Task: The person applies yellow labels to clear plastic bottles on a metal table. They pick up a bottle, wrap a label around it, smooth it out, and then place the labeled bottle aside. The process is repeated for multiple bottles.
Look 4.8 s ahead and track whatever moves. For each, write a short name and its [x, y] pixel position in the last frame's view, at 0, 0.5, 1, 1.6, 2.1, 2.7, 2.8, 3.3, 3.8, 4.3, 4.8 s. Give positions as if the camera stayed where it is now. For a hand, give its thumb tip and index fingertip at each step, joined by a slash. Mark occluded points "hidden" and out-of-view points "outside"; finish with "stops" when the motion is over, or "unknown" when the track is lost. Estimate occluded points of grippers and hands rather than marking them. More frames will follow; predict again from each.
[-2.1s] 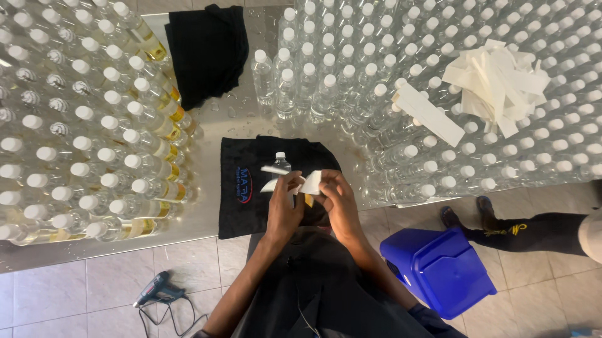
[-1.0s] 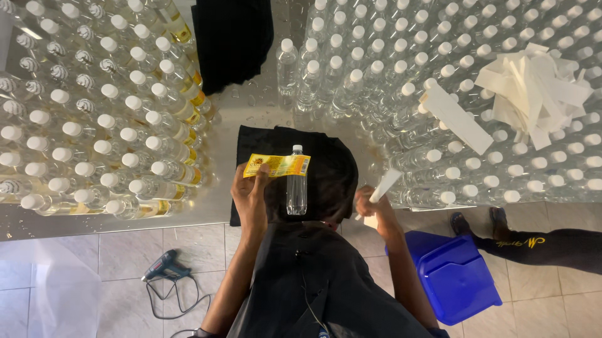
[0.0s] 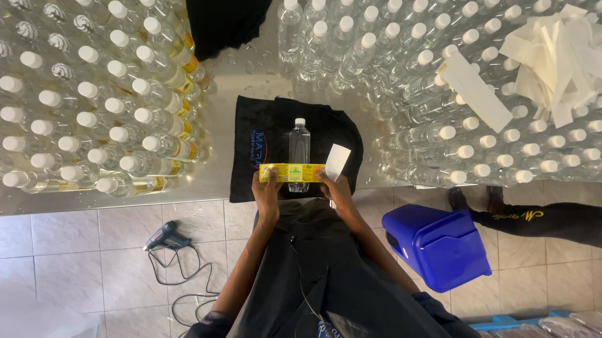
clear plastic bottle with white cap: [299, 158] [299, 158] [300, 154] [291, 152] [259, 166] [173, 199] [168, 193] hidden hidden hidden [150, 187]
yellow bottle label: [293, 173] [295, 173] [286, 173] [287, 168] [280, 184] [193, 196] hidden hidden hidden hidden [166, 185]
white label backing strip: [336, 164] [337, 164] [313, 166] [310, 162] [302, 177] [295, 159] [299, 157] [395, 134] [557, 43] hidden hidden
left hand: [274, 168]/[270, 173] [278, 169]/[273, 173] [276, 168]/[271, 171] [272, 166]/[262, 164] [299, 190]/[271, 157] [208, 186]/[174, 196] [201, 185]/[165, 200] unknown
right hand: [315, 170]/[318, 178] [316, 170]/[318, 176] [308, 174]/[317, 167] [289, 176]/[295, 171] [280, 190]/[292, 162] [281, 176]/[287, 159] [287, 171]/[295, 155] [403, 149]/[399, 143] [543, 56]/[574, 38] [474, 84]/[481, 76] [484, 75]/[486, 75]

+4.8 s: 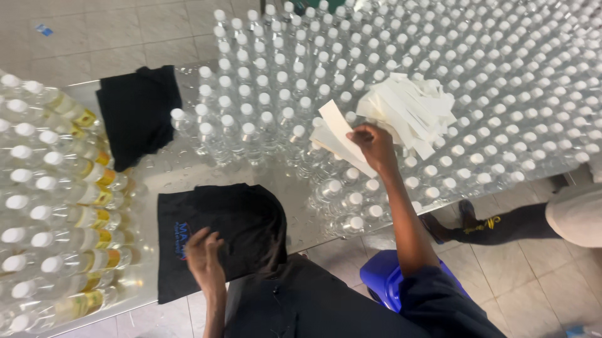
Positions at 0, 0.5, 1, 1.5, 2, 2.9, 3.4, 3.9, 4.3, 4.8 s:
clear plastic bottle with white cap: [250, 147] [250, 152] [230, 240] [170, 251] stops
yellow bottle label: [342, 131] [185, 248] [177, 262] [199, 263] [195, 241] [221, 234] [203, 267] [212, 273] [216, 277] [216, 238]
white label backing strip: [342, 131] [185, 248] [177, 262] [199, 263] [195, 241] [224, 228] [203, 270] [203, 252] [209, 253] [211, 239]
left hand: [210, 238]/[204, 232] [178, 243]/[186, 238] [159, 263]/[155, 253] [171, 256]/[171, 241] [180, 246]/[187, 241] [181, 235]/[185, 234] [195, 238]/[196, 232] [200, 246]/[202, 232] [195, 236]/[207, 236] [157, 242]/[146, 243]
right hand: [348, 136]/[353, 135] [245, 134]/[250, 119] [223, 211]/[237, 209] [175, 247]/[174, 228] [190, 236]/[189, 226] [268, 227]/[269, 231] [201, 234]/[201, 223] [209, 238]/[205, 235] [213, 243]/[207, 237] [240, 227]/[238, 223]

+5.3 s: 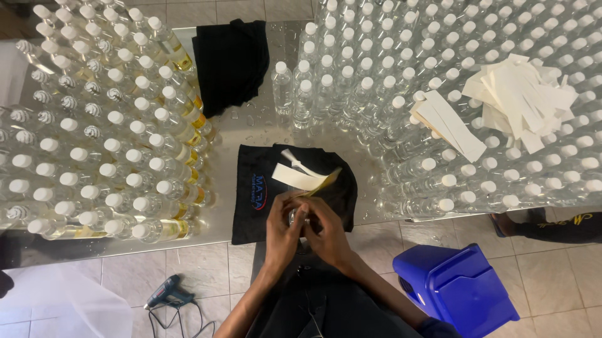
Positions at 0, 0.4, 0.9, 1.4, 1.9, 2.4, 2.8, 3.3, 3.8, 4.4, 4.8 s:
clear plastic bottle with white cap: [297, 199] [297, 199] [297, 199] [297, 199] [297, 199] [297, 199] [297, 199] [294, 187] stops
yellow bottle label: [322, 185] [311, 207] [279, 199] [289, 198] [295, 207] [295, 211] [294, 212] [290, 210] [290, 203] stops
white label backing strip: [298, 176] [310, 184] [318, 204] [344, 181] [337, 195] [338, 198] [330, 201] [328, 201] [332, 183] [333, 185] [333, 192]
left hand: [308, 206]/[301, 195] [278, 201]/[278, 193] [255, 197]/[255, 189] [272, 202]/[268, 195] [278, 208]/[272, 205] [279, 210]/[271, 208] [279, 210]/[276, 209] [281, 209]/[274, 207] [280, 203]/[274, 200] [280, 200]/[273, 198] [279, 205]/[270, 197]
right hand: [298, 213]/[291, 198] [313, 215]/[335, 177] [310, 216]/[310, 211] [321, 203]/[322, 208] [318, 208]/[326, 217] [318, 211]/[327, 221] [312, 209]/[326, 215] [311, 202]/[306, 214] [305, 193]/[303, 194] [306, 185]/[299, 193] [305, 190]/[298, 195]

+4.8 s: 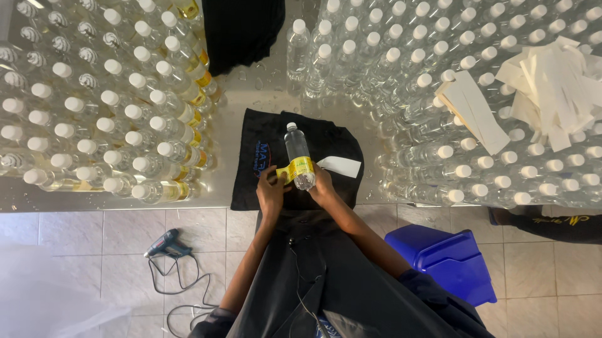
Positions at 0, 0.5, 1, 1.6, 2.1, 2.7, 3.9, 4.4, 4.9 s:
clear plastic bottle with white cap: [299, 157] [298, 155] [275, 152] [189, 184] [184, 188] stops
clear plastic bottle with white cap: [297, 51] [297, 51] [297, 51] [297, 51] [297, 51] hidden [294, 52] [295, 140] [318, 162]
yellow bottle label: [297, 169] [300, 164] [281, 168] [198, 184] [200, 189] stops
white label backing strip: [340, 166] [337, 165] [352, 159] [341, 166] [365, 153] [593, 62] hidden hidden hidden
yellow bottle label: hidden hidden hidden hidden hidden hidden [447, 205] [360, 180] [347, 174]
white label backing strip: hidden hidden hidden hidden hidden hidden [447, 205] [360, 180] [347, 174]
left hand: [284, 175]/[275, 166] [303, 175]/[288, 163] [292, 183]/[291, 163] [222, 171]/[184, 187] [214, 181]/[202, 191] [358, 181]/[356, 154] [307, 52]/[283, 19] [307, 130]/[294, 136] [323, 159]/[303, 137]
right hand: [311, 161]/[303, 166] [310, 164]/[305, 170] [320, 158]/[312, 151] [326, 183]/[333, 186] [361, 173]/[364, 177] [562, 94]/[582, 89] [453, 215]/[452, 212] [367, 187]/[369, 183] [355, 178]/[357, 169]

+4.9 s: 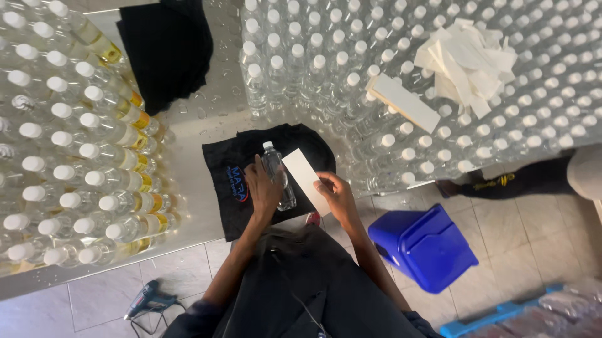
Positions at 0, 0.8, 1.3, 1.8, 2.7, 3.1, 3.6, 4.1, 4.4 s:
yellow bottle label: [307, 180] [325, 172] [321, 174] [313, 170] [304, 203] [306, 180] [315, 205] [307, 173] [328, 164]
white label backing strip: [307, 180] [325, 172] [321, 174] [313, 170] [304, 203] [306, 180] [301, 187] [271, 182] [227, 196]
left hand: [282, 172]/[257, 155] [316, 169]/[313, 164] [316, 169]/[312, 164] [305, 174]/[295, 168] [297, 179]/[292, 164] [266, 189]/[266, 180] [302, 184]/[305, 166] [247, 177]/[250, 173] [186, 203]/[189, 202]
right hand: [314, 183]/[315, 174] [319, 180]/[317, 161] [323, 180]/[315, 163] [323, 161]/[315, 158] [314, 178]/[307, 181] [320, 164]/[317, 165] [304, 184]/[301, 179] [330, 170]/[328, 166] [359, 157]/[361, 154]

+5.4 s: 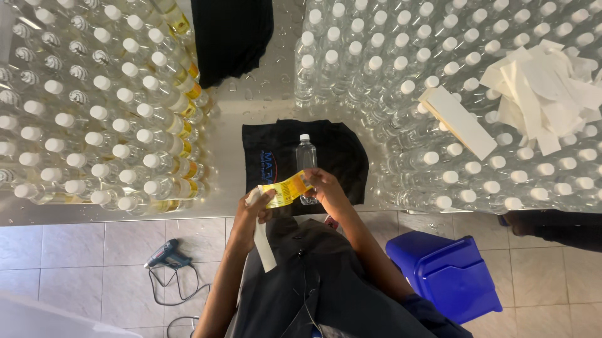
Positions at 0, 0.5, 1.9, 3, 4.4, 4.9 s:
clear plastic bottle with white cap: [307, 168] [307, 168] [303, 166] [282, 169] hidden hidden
yellow bottle label: [285, 191] [307, 188] [303, 189] [290, 187] hidden hidden
white label backing strip: [262, 239] [280, 228] [286, 227] [279, 206] [330, 169] [540, 86]
left hand: [274, 190]/[275, 196] [289, 185]/[283, 189] [292, 188]/[289, 187] [293, 200]/[282, 182] [309, 155]/[313, 140] [336, 180]/[331, 165]
right hand: [306, 175]/[302, 172] [336, 185]/[344, 178] [312, 188]/[320, 180] [294, 194]/[284, 163] [335, 192]/[338, 177] [512, 108]/[534, 95]

